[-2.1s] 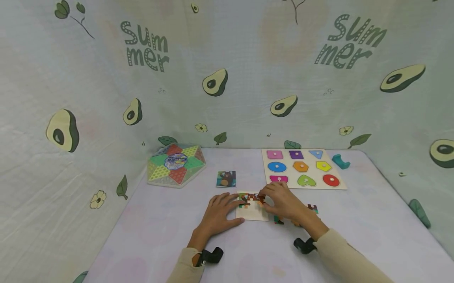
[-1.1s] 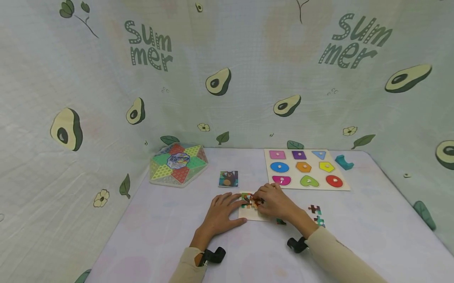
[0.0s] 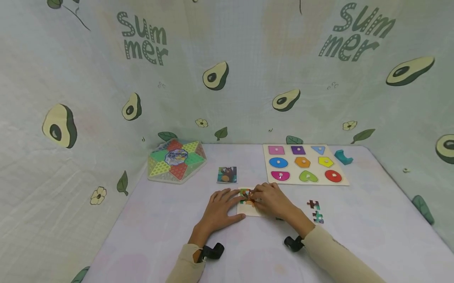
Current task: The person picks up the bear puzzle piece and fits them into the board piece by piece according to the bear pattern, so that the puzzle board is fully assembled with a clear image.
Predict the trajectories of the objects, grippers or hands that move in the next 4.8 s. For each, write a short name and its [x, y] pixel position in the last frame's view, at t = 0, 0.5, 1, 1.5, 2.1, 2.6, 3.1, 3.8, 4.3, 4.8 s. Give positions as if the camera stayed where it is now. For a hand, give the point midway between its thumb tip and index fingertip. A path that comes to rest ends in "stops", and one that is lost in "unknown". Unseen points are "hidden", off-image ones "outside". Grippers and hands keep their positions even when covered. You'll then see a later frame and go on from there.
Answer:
dark brown puzzle piece: [313, 204] [313, 204] [313, 204] [313, 204] [313, 204] [313, 204] [314, 203] [305, 197] [292, 194] [279, 193]
right hand: [254, 205] [254, 204] [254, 205] [268, 201] [303, 201] [318, 206] [318, 207] [309, 201] [295, 198] [282, 198]

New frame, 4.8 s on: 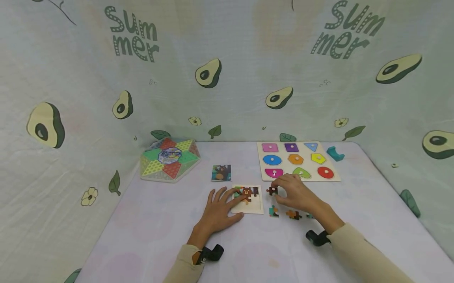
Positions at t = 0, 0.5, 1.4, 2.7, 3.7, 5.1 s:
dark brown puzzle piece: [273, 190] [262, 193] [256, 197] stops
teal and tan corner puzzle piece: [274, 211] [274, 211] [274, 211] [274, 211] [271, 205] [245, 199]
right hand: [275, 195] [265, 197] [257, 202] [278, 207] [276, 212] [248, 206]

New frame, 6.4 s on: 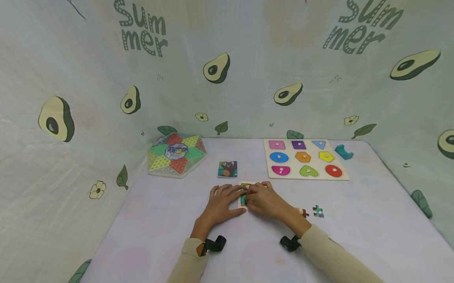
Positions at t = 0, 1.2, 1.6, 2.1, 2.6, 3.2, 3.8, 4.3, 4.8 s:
orange and brown puzzle piece: [303, 213] [303, 213] [303, 213] [301, 210] [301, 211] [293, 206] [281, 200] [274, 201] [266, 202]
right hand: [248, 207] [274, 205] [293, 206] [302, 213] [306, 217] [298, 211] [285, 207] [278, 207] [269, 208]

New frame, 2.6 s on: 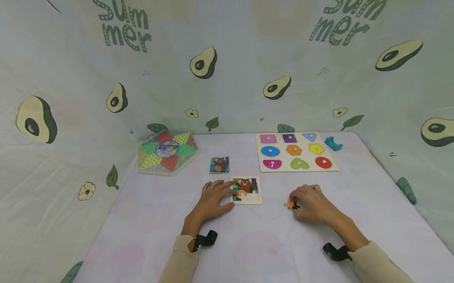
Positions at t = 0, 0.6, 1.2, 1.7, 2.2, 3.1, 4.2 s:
orange and brown puzzle piece: [292, 204] [284, 199] [271, 194] [265, 195] [257, 196] [246, 196] [246, 197]
right hand: [297, 210] [289, 205] [275, 201] [269, 201] [261, 202] [249, 201] [256, 199]

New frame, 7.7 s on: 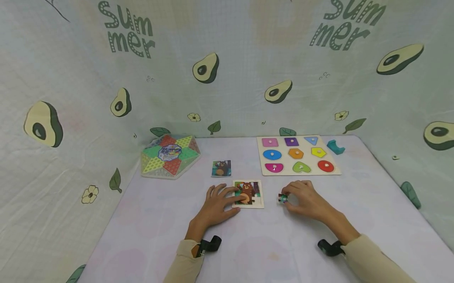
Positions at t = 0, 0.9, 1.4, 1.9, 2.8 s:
green and purple corner puzzle piece: [282, 198] [267, 198] [259, 199] stops
right hand: [286, 203] [270, 202] [262, 202] [259, 203] [260, 205]

